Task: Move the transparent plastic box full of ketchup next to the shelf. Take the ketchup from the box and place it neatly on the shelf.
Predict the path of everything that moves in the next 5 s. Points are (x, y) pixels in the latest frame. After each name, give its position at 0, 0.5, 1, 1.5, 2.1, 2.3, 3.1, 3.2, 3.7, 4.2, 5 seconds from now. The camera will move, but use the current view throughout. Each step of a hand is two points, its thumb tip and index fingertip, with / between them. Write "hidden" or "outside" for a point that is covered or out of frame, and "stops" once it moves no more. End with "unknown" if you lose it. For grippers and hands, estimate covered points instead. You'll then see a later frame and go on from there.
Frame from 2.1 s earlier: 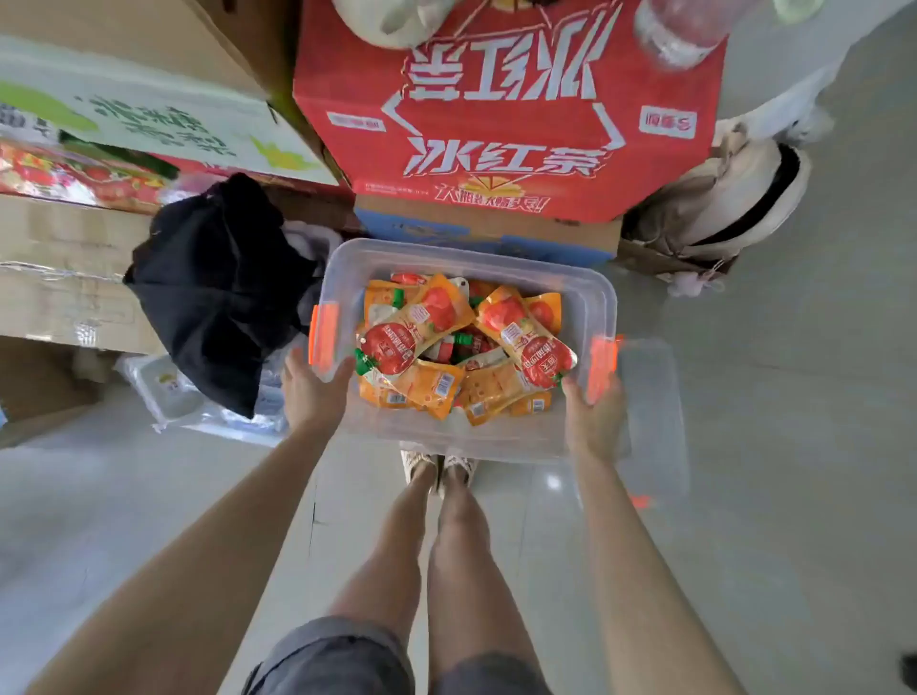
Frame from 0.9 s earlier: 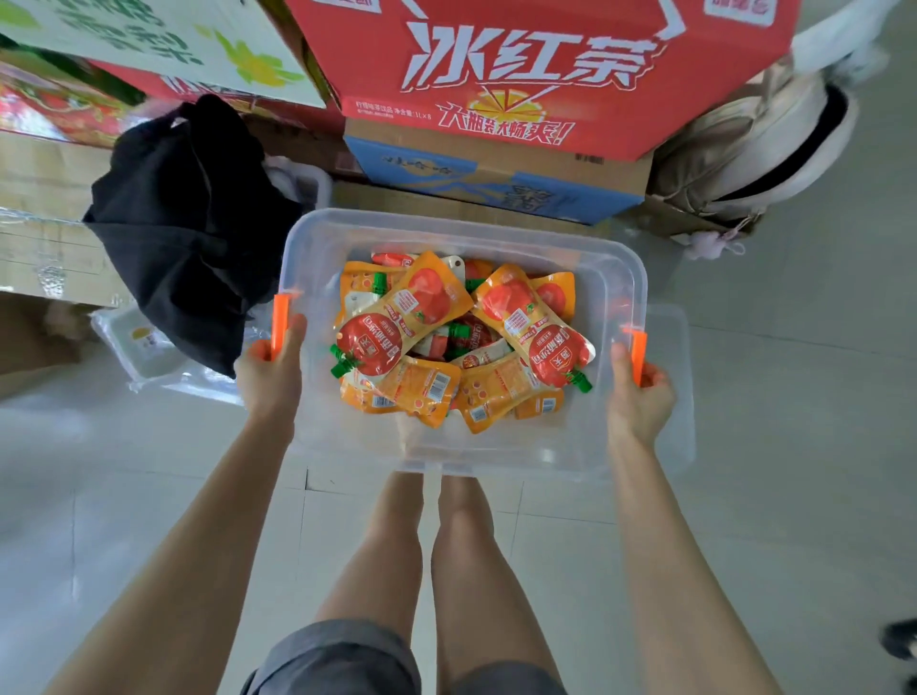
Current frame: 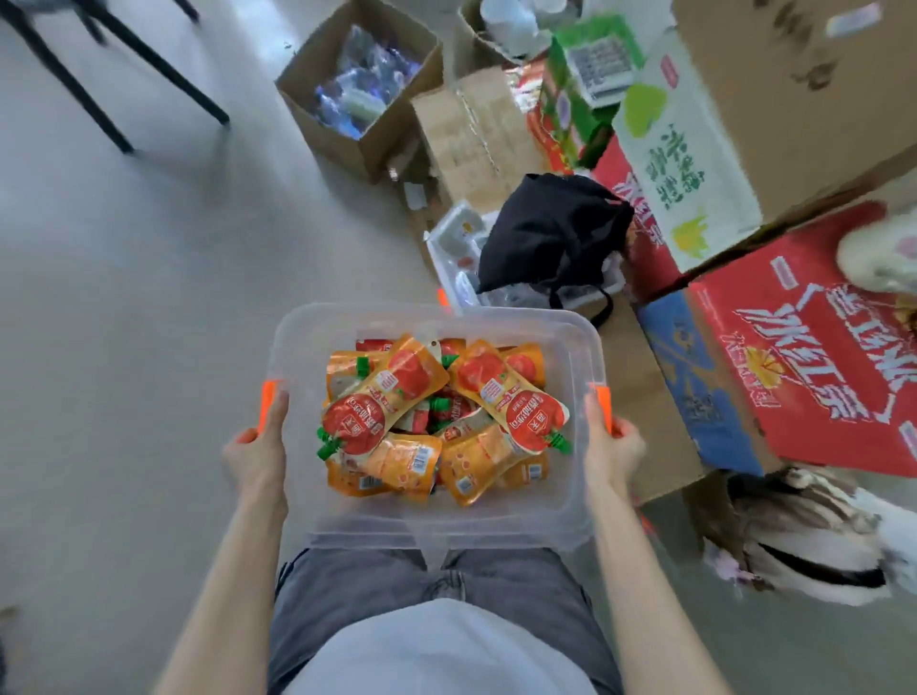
transparent plastic box with orange latches: (434, 423) (114, 368) outside outside outside outside outside outside outside outside outside
left hand: (281, 386)/(270, 437) outside outside outside outside outside outside outside outside outside outside
right hand: (589, 391)/(591, 413) (266, 274)/(282, 284) outside outside outside outside outside outside outside outside outside

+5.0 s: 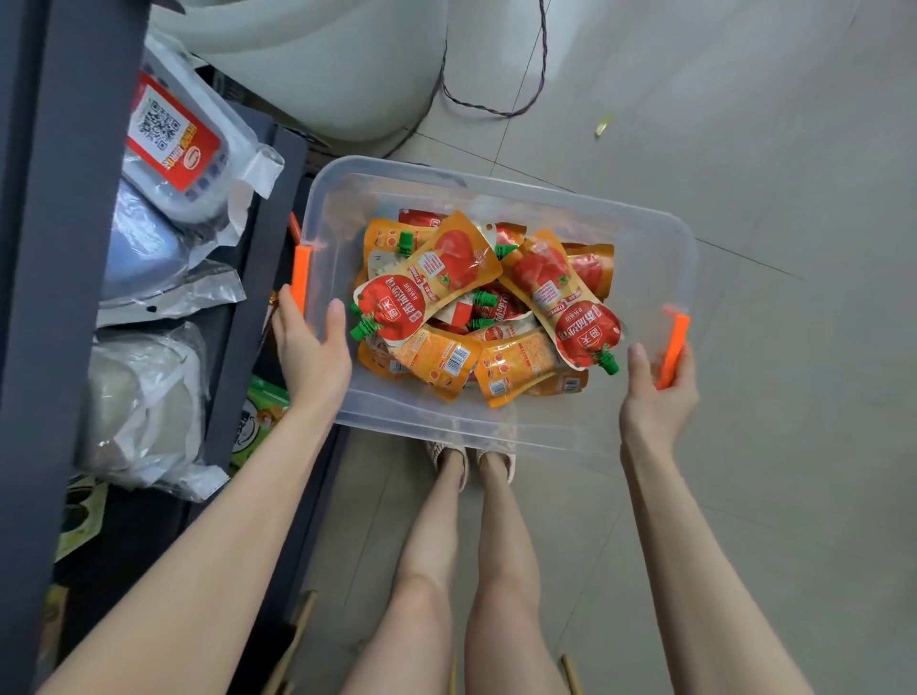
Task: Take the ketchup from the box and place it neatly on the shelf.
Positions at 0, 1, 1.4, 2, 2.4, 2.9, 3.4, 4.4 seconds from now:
ketchup pouch with green cap: (426, 279) (432, 282) (413, 315) (405, 260) (403, 243) (297, 607) hidden hidden
ketchup pouch with green cap: (563, 301) (556, 303) (556, 331) (529, 286) (528, 275) (528, 500) hidden hidden
left hand: (334, 299)/(284, 281) (432, 317)/(371, 283) (423, 351)/(378, 318) (388, 241)/(379, 237) (428, 248)/(415, 244) (312, 529)/(332, 510) unknown
right hand: (633, 341)/(660, 332) (535, 327)/(590, 312) (536, 369)/(567, 333) (551, 250)/(562, 254) (496, 269)/(513, 263) (470, 441)/(479, 411) unknown

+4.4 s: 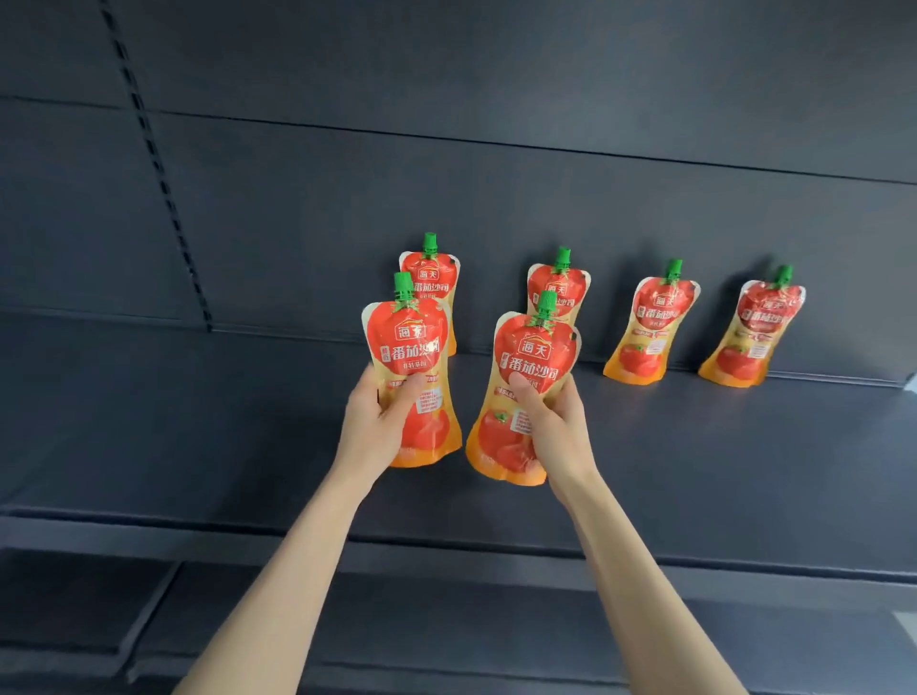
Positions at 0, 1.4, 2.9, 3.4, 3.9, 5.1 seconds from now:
ketchup pouch with green cap: (413, 375) (429, 317) (432, 290) stops
ketchup pouch with green cap: (521, 394) (477, 347) (423, 310) stops
left hand: (422, 368)/(415, 349) (407, 335)/(396, 321) (516, 402)/(518, 383) outside outside outside
right hand: (513, 371)/(523, 357) (464, 358)/(483, 338) (585, 418)/(591, 399) outside outside outside

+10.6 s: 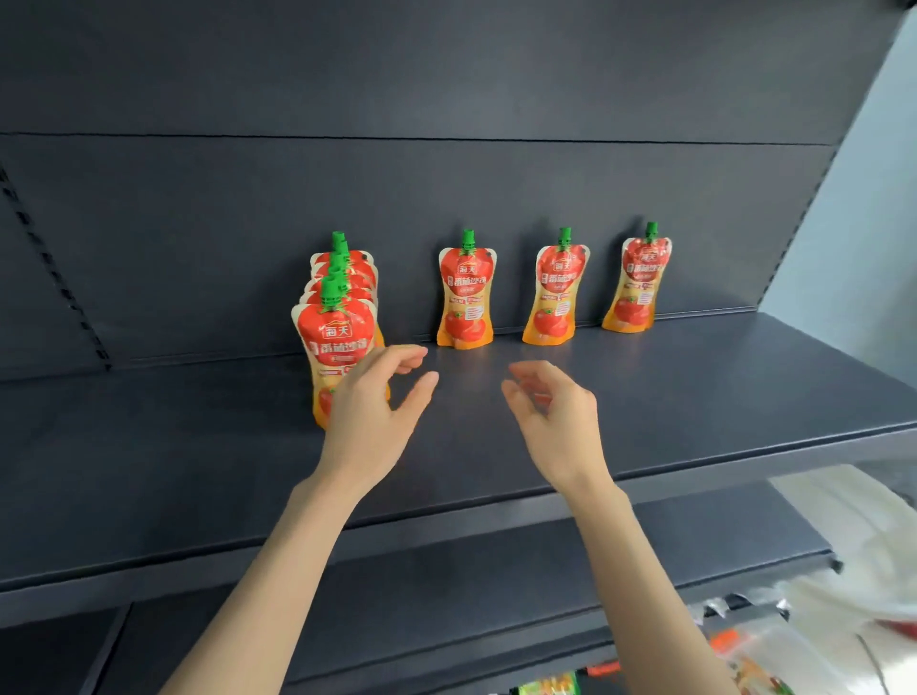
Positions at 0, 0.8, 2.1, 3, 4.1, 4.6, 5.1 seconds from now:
ketchup pouch with green cap: hidden hidden outside outside (866, 673) (600, 572) (485, 428)
ketchup pouch with green cap: hidden hidden outside outside outside (695, 564) (589, 430)
left hand: (430, 374)/(427, 351) outside outside outside outside/(847, 655) (631, 566)/(584, 544) (493, 424)/(486, 408)
right hand: (508, 380)/(509, 363) outside outside outside outside/(915, 649) (697, 573)/(678, 541) (585, 435)/(586, 413)

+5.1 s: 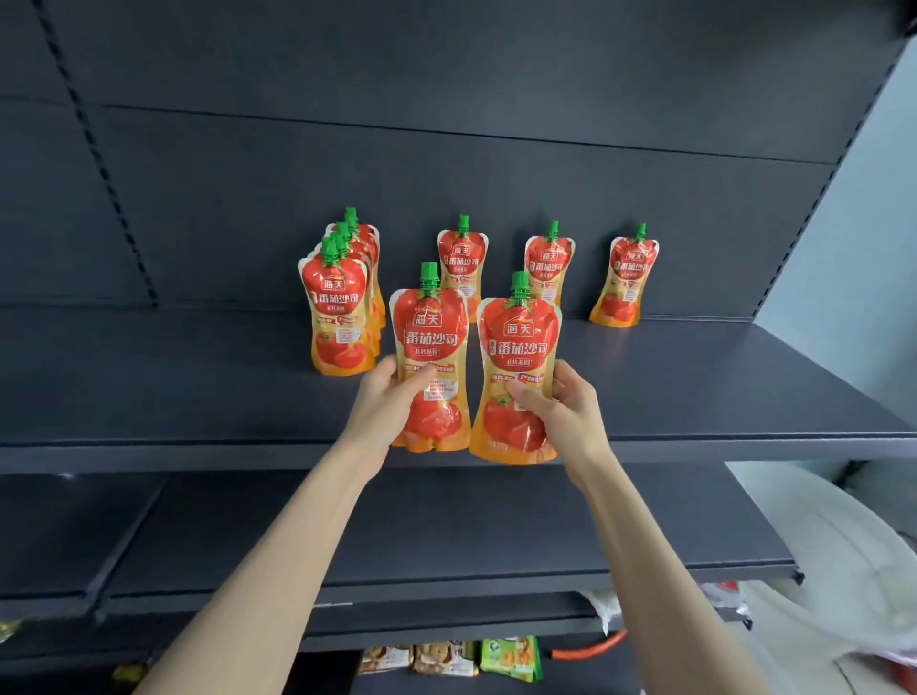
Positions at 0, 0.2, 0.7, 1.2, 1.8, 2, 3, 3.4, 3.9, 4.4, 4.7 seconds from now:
ketchup pouch with green cap: (430, 367) (435, 335) (461, 291) (467, 284) (460, 279) (443, 277) (428, 275) (423, 274) (423, 270) (419, 245) (419, 245)
ketchup pouch with green cap: (516, 378) (514, 347) (519, 300) (513, 297) (507, 294) (494, 294) (483, 292) (483, 294) (471, 297) (424, 300) (420, 296)
ketchup pouch with green cap: (460, 268) (460, 268) (460, 268) (460, 268) (457, 249) (441, 248) (417, 245) (420, 242) stops
left hand: (435, 363)/(434, 352) (437, 336)/(432, 328) (463, 295)/(457, 286) (470, 288)/(458, 276) (464, 282)/(456, 271) (446, 280)/(438, 269) (430, 284)/(417, 280) (419, 283)/(411, 275) (422, 295)/(410, 279) (362, 328)/(333, 323) (376, 321)/(314, 298)
right hand: (510, 381)/(517, 366) (509, 350)/(514, 337) (513, 303)/(518, 289) (507, 300)/(513, 286) (500, 298)/(507, 284) (487, 298)/(494, 284) (476, 296)/(484, 285) (475, 297)/(484, 284) (465, 300)/(472, 288) (421, 314)/(429, 297) (419, 308)/(431, 294)

